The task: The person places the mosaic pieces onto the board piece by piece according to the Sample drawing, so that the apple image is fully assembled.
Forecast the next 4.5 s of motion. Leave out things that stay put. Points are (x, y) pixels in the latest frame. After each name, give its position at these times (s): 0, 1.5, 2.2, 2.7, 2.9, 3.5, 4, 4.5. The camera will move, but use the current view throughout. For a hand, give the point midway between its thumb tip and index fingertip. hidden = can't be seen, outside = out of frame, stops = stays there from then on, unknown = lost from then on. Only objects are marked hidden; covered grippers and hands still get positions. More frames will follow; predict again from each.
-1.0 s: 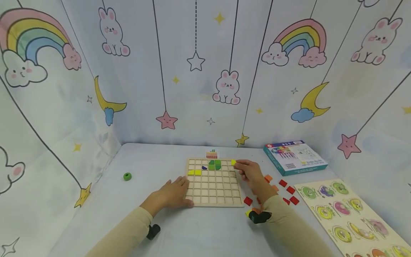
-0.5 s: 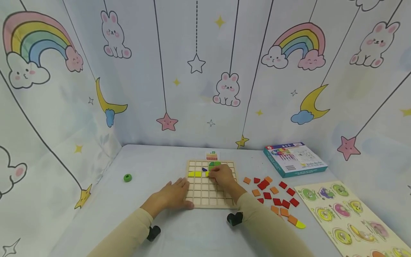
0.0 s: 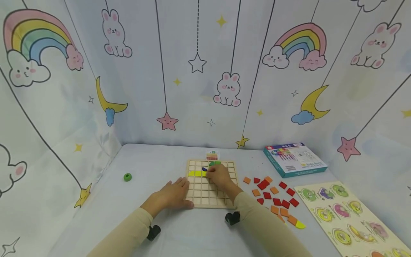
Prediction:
yellow mosaic tile: hidden (249, 216) hidden hidden hidden (221, 172) (212, 173) (212, 174)
right hand: (207, 174) (251, 207) (249, 207) (252, 172) (248, 168) (222, 171) (213, 174) (223, 169)

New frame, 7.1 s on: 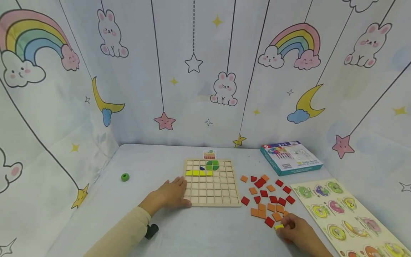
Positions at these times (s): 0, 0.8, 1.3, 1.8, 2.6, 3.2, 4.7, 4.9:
yellow mosaic tile: (279, 227) (278, 209) (243, 171) (218, 171) stops
right hand: (281, 229) (279, 206) (246, 173) (220, 172) (222, 175) (249, 182) (296, 220) (296, 221)

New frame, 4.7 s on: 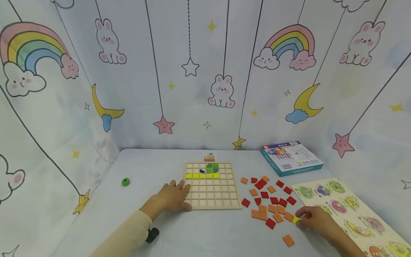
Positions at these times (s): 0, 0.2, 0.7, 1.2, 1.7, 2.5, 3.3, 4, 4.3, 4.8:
yellow rounded mosaic tile: (295, 220) (296, 220) (298, 210) (285, 191) (249, 171) (222, 176) stops
right hand: (297, 221) (298, 222) (300, 211) (288, 186) (253, 169) (226, 176) (268, 164) (265, 179) (265, 181) (267, 169)

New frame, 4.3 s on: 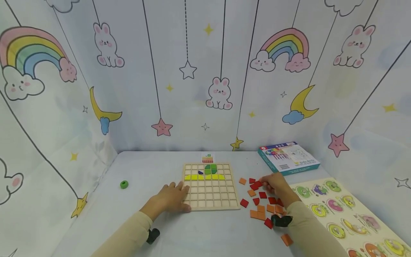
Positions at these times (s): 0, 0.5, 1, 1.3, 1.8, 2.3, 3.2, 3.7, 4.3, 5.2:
orange square mosaic tile: (263, 181) (262, 173) (244, 171) (226, 181) (222, 183) stops
orange square mosaic tile: (269, 189) (269, 189) (269, 189) (269, 189) (269, 189) (269, 189) (268, 182) (241, 176) (224, 189) (223, 189)
right hand: (263, 181) (265, 169) (247, 172) (227, 181) (233, 177) (273, 178) (267, 178) (244, 175) (225, 190) (247, 179)

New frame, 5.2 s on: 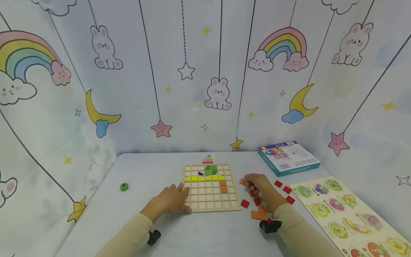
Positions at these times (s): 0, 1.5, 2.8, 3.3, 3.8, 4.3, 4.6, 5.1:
orange square mosaic tile: (243, 181) (226, 172) (216, 184) stops
orange square mosaic tile: (252, 194) (252, 194) (252, 194) (252, 194) (251, 194) (251, 188) (246, 181) (218, 185)
right hand: (247, 179) (230, 170) (249, 175) (257, 189) (253, 196) (250, 184) (246, 177) (221, 185)

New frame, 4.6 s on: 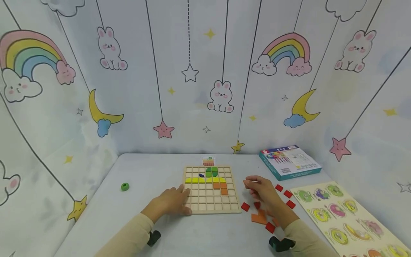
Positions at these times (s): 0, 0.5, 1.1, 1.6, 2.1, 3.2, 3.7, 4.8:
orange square mosaic tile: (247, 183) (219, 187) (217, 192) (217, 192) (217, 192) (217, 192) (217, 192) hidden
orange square mosaic tile: (288, 220) (288, 220) (288, 220) (288, 220) (288, 220) (288, 222) (257, 188) (209, 186)
right hand: (247, 180) (222, 187) (219, 192) (254, 187) (289, 209) (288, 222) (261, 186) (212, 184)

